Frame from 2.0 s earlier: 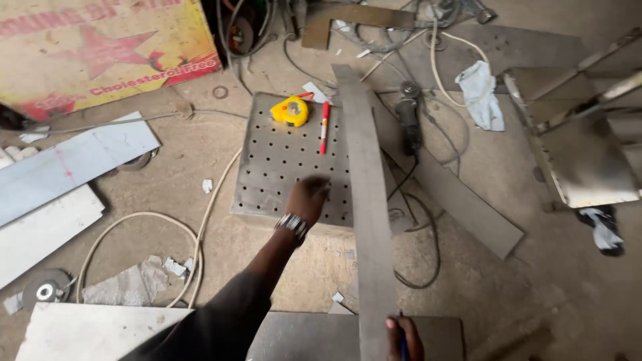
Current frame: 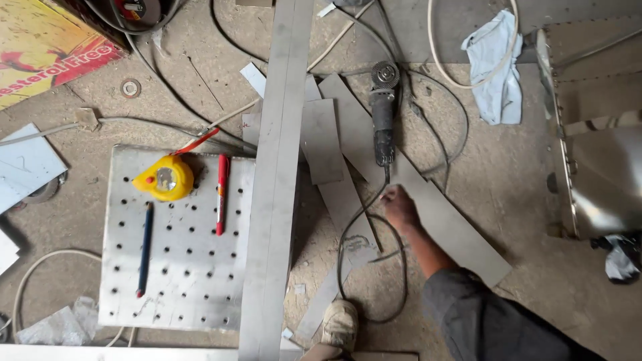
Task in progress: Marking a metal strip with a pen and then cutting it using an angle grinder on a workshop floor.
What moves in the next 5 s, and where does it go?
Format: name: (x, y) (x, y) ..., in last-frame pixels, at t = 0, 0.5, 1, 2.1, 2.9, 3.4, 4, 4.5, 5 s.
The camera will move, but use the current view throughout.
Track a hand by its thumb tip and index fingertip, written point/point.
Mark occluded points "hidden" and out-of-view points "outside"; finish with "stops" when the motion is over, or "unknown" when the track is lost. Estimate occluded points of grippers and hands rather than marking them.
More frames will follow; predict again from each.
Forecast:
long marked metal strip: (275, 175) (275, 175) (275, 175) (275, 175) (294, 217) (305, 273) (289, 289) (292, 303) (297, 315)
angle grinder: (383, 112) (378, 120) (378, 265) (316, 345) outside outside outside outside outside
right hand: (382, 196)/(386, 193) (370, 143)/(373, 142) (424, 285)/(407, 275) (273, 358)/(293, 319) outside outside outside outside outside

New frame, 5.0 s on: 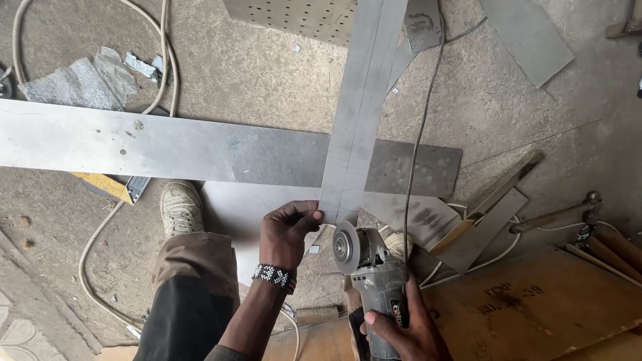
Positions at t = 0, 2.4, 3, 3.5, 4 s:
long marked metal strip: (364, 80) (353, 69) (352, 75) stops
angle grinder: (381, 293) (394, 297) (372, 286) stops
left hand: (323, 214)/(320, 215) (312, 223)/(309, 217) (315, 219)/(314, 220) stops
right hand: (377, 301)/(394, 252) (424, 296)/(400, 285) (359, 307)/(385, 267) (359, 302)/(384, 259) (355, 303)/(381, 260)

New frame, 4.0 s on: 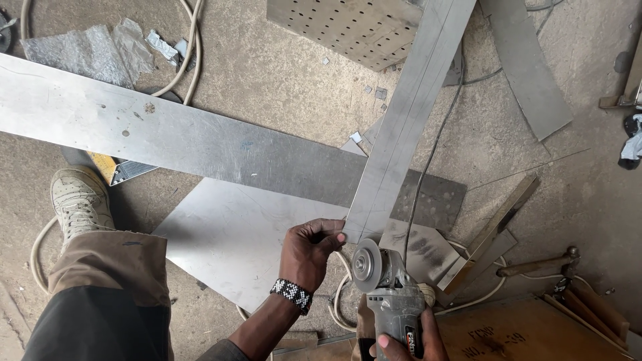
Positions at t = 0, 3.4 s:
long marked metal strip: (413, 95) (383, 7)
angle grinder: (395, 312) (403, 263)
left hand: (347, 237)/(346, 232) (329, 245)/(326, 245)
right hand: (378, 332)/(404, 288) (419, 235)/(428, 241)

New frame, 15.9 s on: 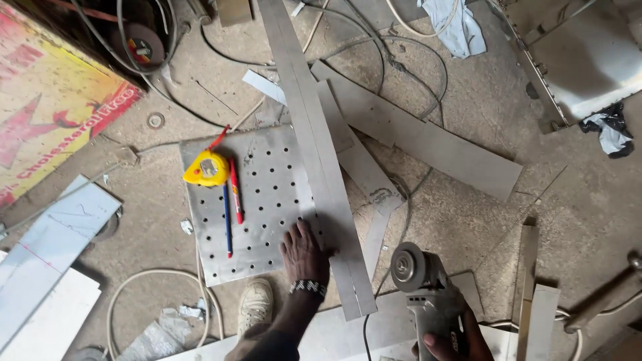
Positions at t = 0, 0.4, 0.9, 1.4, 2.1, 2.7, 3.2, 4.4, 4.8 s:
long marked metal strip: (316, 145) (322, 164) (314, 147) (323, 160) (324, 160) (325, 161) (311, 172) (311, 202) (311, 203)
angle grinder: (433, 311) (440, 331) (431, 316) (424, 305) (417, 283) (406, 274) (371, 281) (374, 354) (373, 360)
left hand: (337, 254)/(303, 222) (345, 246)/(321, 201) (342, 239)/(320, 193) (349, 236)/(326, 193) (342, 231)/(326, 193) (335, 221)/(330, 190) (318, 246)/(315, 211) (319, 274)/(312, 230) (319, 272)/(313, 230)
right hand: (427, 336)/(445, 293) (442, 346)/(448, 299) (441, 317)/(451, 276) (424, 304)/(432, 263) (401, 283)/(413, 243) (392, 273)/(405, 241) (364, 270)/(376, 263) (364, 356)/(374, 319) outside/(369, 320)

